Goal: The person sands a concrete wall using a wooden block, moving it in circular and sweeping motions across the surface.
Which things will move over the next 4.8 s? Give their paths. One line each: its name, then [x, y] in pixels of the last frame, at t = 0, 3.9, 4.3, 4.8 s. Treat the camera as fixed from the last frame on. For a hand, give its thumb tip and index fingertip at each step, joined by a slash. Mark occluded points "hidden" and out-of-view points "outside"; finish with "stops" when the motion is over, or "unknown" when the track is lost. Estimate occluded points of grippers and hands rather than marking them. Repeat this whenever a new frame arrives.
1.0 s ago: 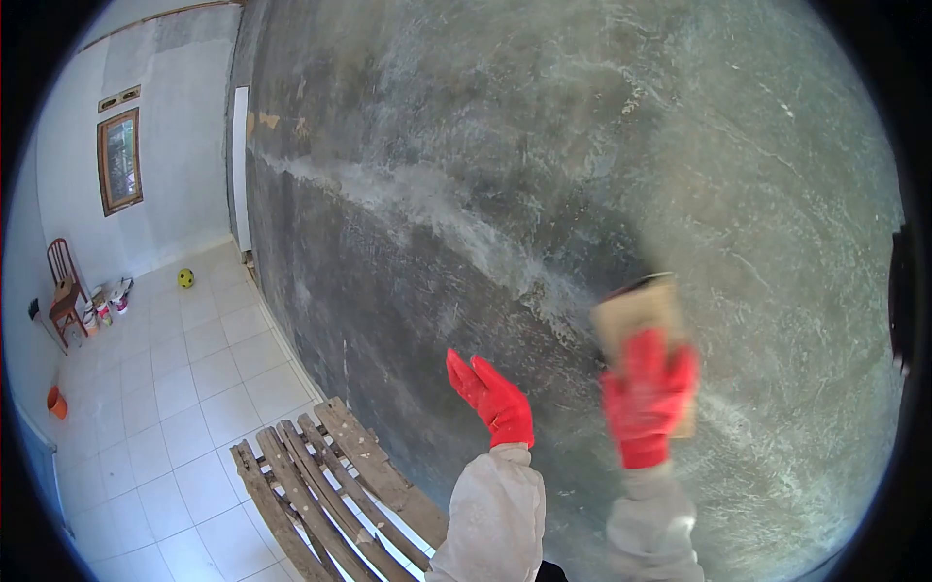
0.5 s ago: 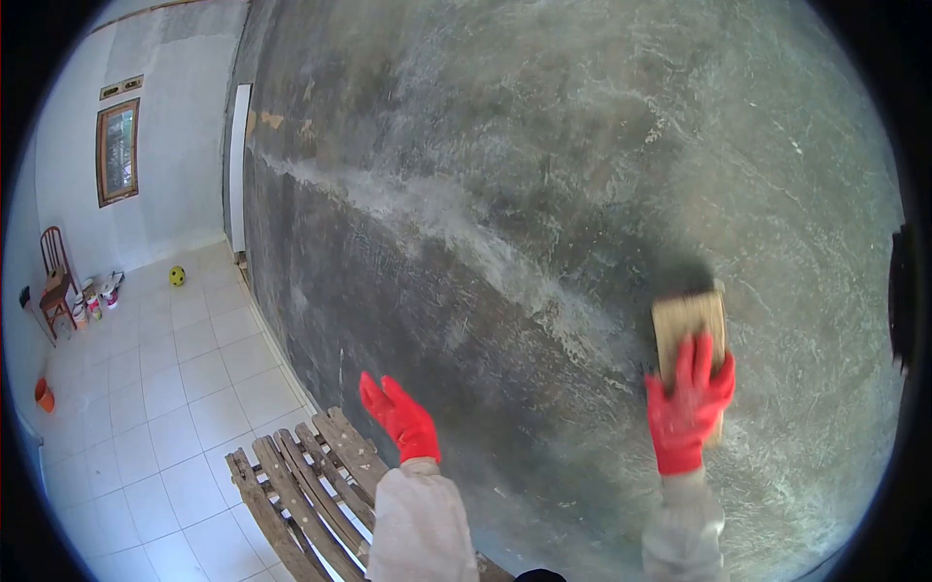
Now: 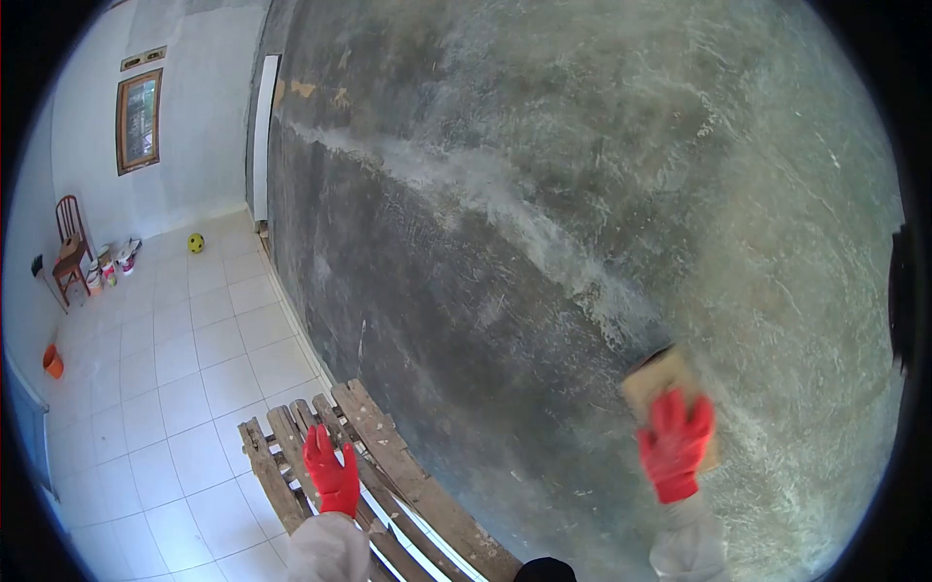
wooden sanding block: [670, 409] hidden [833, 516] [796, 527]

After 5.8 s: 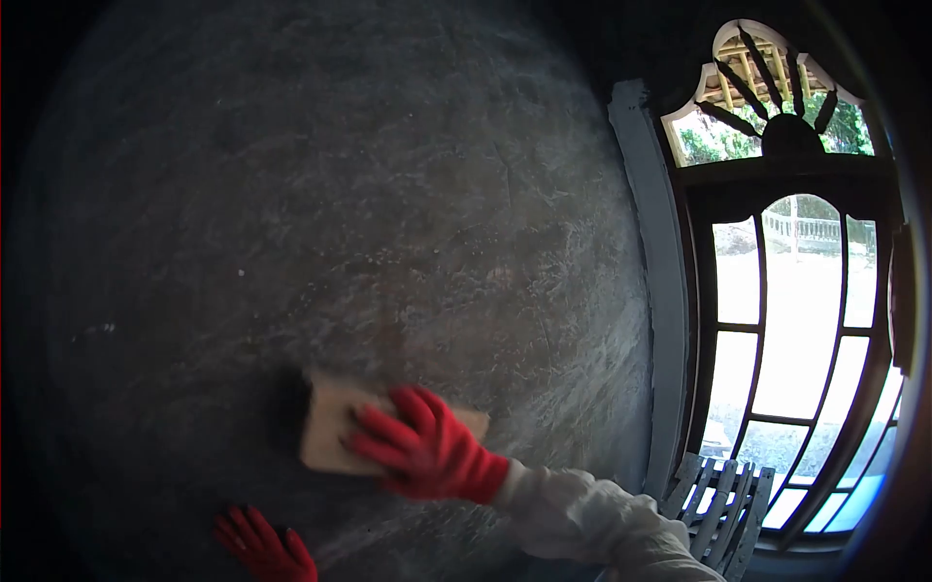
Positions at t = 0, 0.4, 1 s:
wooden sanding block: [387, 429] [450, 233] [512, 191]
left hand: [286, 530]/[245, 504] [290, 532]/[249, 505] [263, 454]/[210, 406]
right hand: [389, 471]/[354, 430] [426, 242]/[457, 190] [493, 183]/[523, 144]

